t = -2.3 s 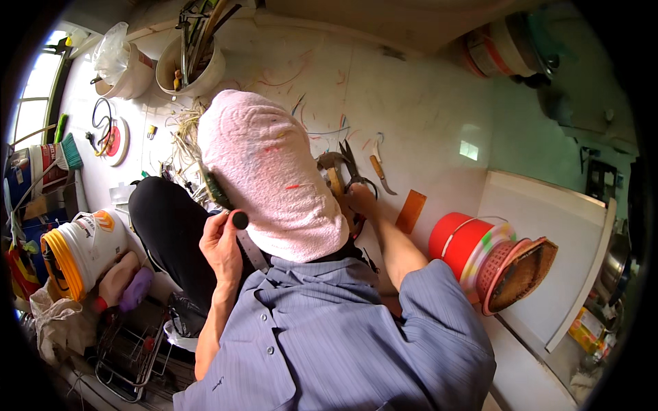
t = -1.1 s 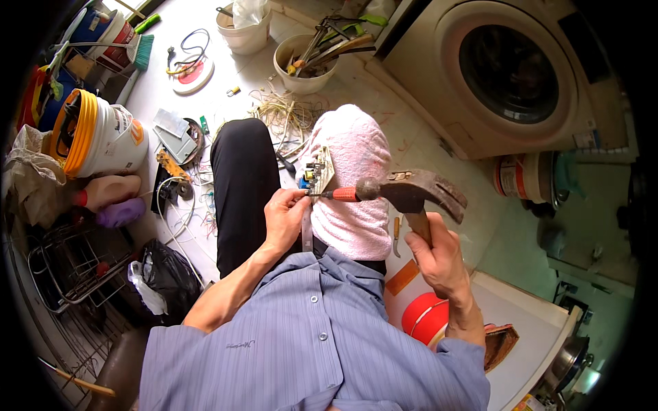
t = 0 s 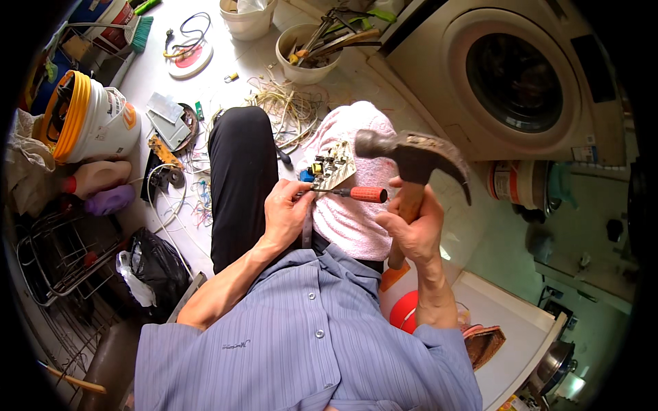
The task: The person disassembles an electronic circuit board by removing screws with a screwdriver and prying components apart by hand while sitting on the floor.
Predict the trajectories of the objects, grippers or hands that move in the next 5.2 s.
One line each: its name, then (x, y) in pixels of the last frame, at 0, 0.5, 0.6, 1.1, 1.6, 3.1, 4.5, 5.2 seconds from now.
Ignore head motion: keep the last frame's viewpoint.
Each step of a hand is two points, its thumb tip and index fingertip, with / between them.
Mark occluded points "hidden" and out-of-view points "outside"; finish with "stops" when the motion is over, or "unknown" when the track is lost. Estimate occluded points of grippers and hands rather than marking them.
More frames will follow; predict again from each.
claw hammer with wooden handle: (414, 172) (391, 169) (390, 166) (382, 166) (382, 165) (420, 224) (359, 224) hidden
red-handled screwdriver: (356, 193) (349, 191) (349, 191) (345, 190) (347, 190) (340, 200) (315, 202) (339, 193)
green and beige circuit board: (332, 166) (322, 172) (322, 170) (318, 171) (320, 168) (319, 169) (304, 163) (319, 166)
left hand: (310, 194)/(308, 188) (308, 194)/(299, 179) (308, 193)/(299, 181) (309, 195)/(299, 184) (315, 191)/(307, 190) (316, 200)/(308, 200) (301, 196)/(292, 192) (317, 199)/(303, 188)
right hand: (377, 206)/(391, 185) (374, 192)/(381, 188) (374, 191)/(381, 186) (369, 190)/(375, 182) (368, 193)/(378, 177) (415, 243)/(413, 243) (356, 235)/(360, 235) (345, 208)/(350, 185)

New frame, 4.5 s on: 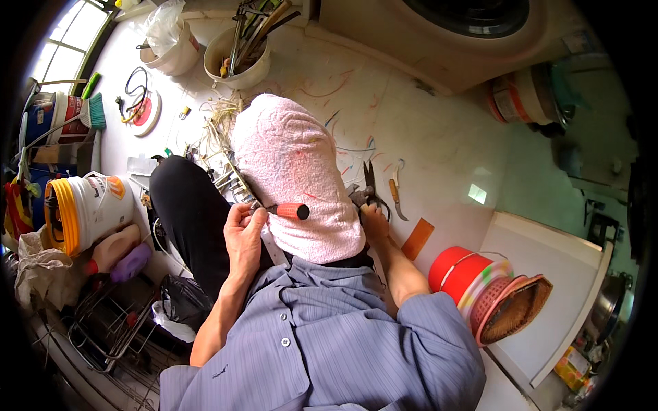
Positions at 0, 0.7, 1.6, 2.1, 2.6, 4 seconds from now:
red-handled screwdriver: (281, 210) (272, 207) (287, 201) (287, 208) (266, 202) (254, 200)
green and beige circuit board: (236, 186) (267, 174) (294, 169) (291, 179) (260, 146) (260, 146)
gray metal heat sink bar: (271, 245) (285, 243) (274, 217) (275, 217) (258, 206) (246, 202)
left hand: (262, 210)/(256, 208) (281, 206)/(267, 198) (268, 204)/(263, 179) (272, 212)/(265, 201) (262, 207)/(252, 199) (250, 203)/(242, 202)
right hand: (365, 212)/(369, 211) (286, 219)/(276, 196) (294, 207)/(298, 194) (288, 204)/(309, 204) (272, 206)/(294, 201) (257, 200)/(278, 200)

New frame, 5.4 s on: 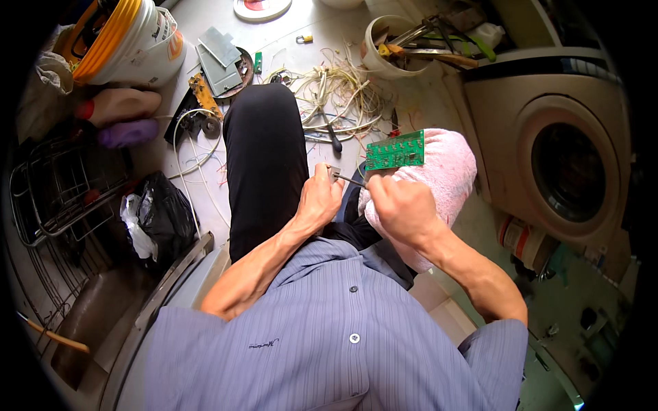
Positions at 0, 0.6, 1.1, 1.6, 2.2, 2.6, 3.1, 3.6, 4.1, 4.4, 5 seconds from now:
red-handled screwdriver: (362, 185) (376, 186) (381, 186) (372, 193) (365, 189) (371, 192) (372, 193) (378, 184) (372, 185) (379, 186) (379, 191)
right hand: (378, 192)/(384, 191) (387, 156)/(393, 175) (400, 159)/(397, 178) (376, 200)/(392, 200) (383, 201)/(379, 189) (384, 205)/(392, 202) (381, 181)/(391, 190) (388, 163)/(396, 169) (380, 182)/(395, 177) (385, 183)/(398, 176) (383, 195)/(394, 182)

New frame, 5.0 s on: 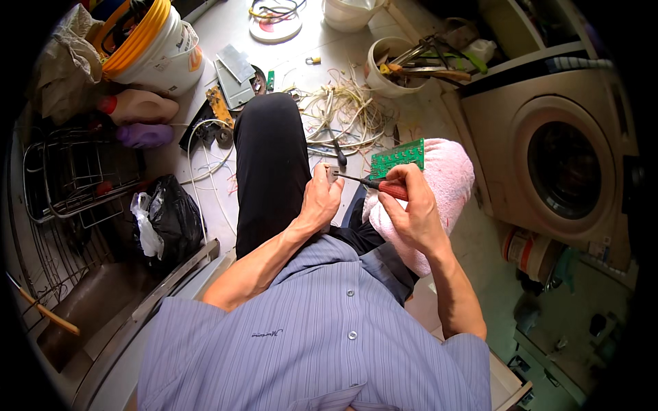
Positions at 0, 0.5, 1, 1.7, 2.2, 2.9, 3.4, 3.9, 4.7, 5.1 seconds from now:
red-handled screwdriver: (379, 186) (376, 181) (378, 186) (368, 191) (375, 192) (421, 180) (357, 179) stops
left hand: (339, 178)/(330, 170) (340, 180)/(331, 171) (339, 179)/(331, 171) (342, 179)/(336, 172) (346, 181)/(340, 174) (348, 181)/(341, 175) (342, 178)/(335, 160) (341, 179)/(336, 157) (349, 182)/(348, 173) (352, 187)/(350, 179)
right hand: (383, 189)/(393, 177) (384, 181)/(392, 175) (379, 186)/(389, 177) (368, 202)/(378, 182) (373, 195)/(386, 170) (410, 186)/(416, 170) (342, 172)/(346, 173) (345, 171)/(348, 173) (354, 169)/(355, 168) (350, 173)/(350, 170)

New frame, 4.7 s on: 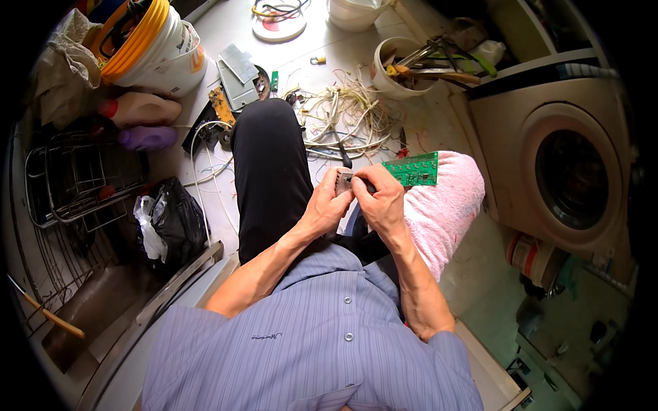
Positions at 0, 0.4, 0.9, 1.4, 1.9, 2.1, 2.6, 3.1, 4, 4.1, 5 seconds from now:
red-handled screwdriver: (370, 187) (366, 190) (368, 189) (369, 190) (368, 187) (365, 190) (410, 190) (379, 196) (367, 206) (367, 205) (382, 204)
gray metal heat sink bar: (343, 186) (343, 193) (340, 213) (341, 209) (344, 189) (345, 189) (341, 210) (342, 211) (341, 214) (341, 213) (334, 220)
right hand: (358, 178)/(359, 177) (354, 182)/(354, 179) (354, 182)/(355, 174) (357, 181)/(358, 175) (355, 186)/(358, 182) (356, 185)/(358, 180) (461, 183)/(444, 170) (414, 208)/(402, 194) (388, 219)/(380, 204) (385, 219)/(378, 206) (383, 202)/(396, 193)

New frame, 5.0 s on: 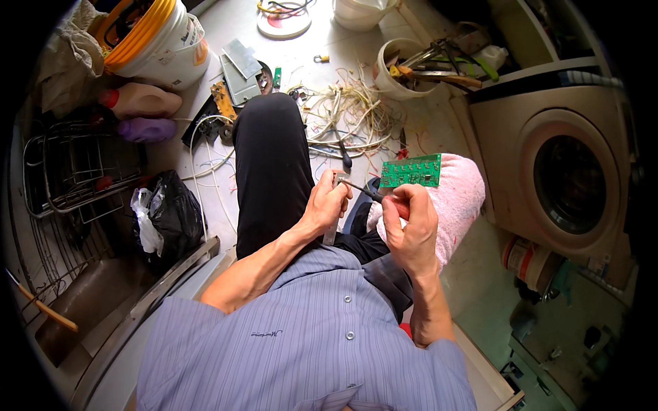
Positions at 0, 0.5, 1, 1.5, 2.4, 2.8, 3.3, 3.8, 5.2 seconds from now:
red-handled screwdriver: (383, 201) (380, 199) (383, 201) (382, 194) (387, 193) (386, 192) (424, 187) (371, 177) (366, 179)
gray metal heat sink bar: (333, 218) (331, 218) (331, 218) (332, 220) (332, 220) (332, 221) (339, 187) (338, 186) (320, 204)
left hand: (345, 187)/(347, 178) (345, 186)/(344, 180) (345, 184)/(341, 176) (347, 183)/(342, 175) (348, 182)/(342, 174) (348, 183)/(344, 174) (352, 181)/(347, 174) (355, 183)/(348, 172) (332, 186)/(329, 167)
right hand: (385, 199)/(398, 192) (380, 202)/(392, 194) (383, 203)/(392, 193) (395, 200)/(395, 182) (394, 198)/(399, 171) (396, 198)/(401, 174) (407, 185)/(409, 177) (354, 171)/(358, 172) (346, 173)/(345, 180)

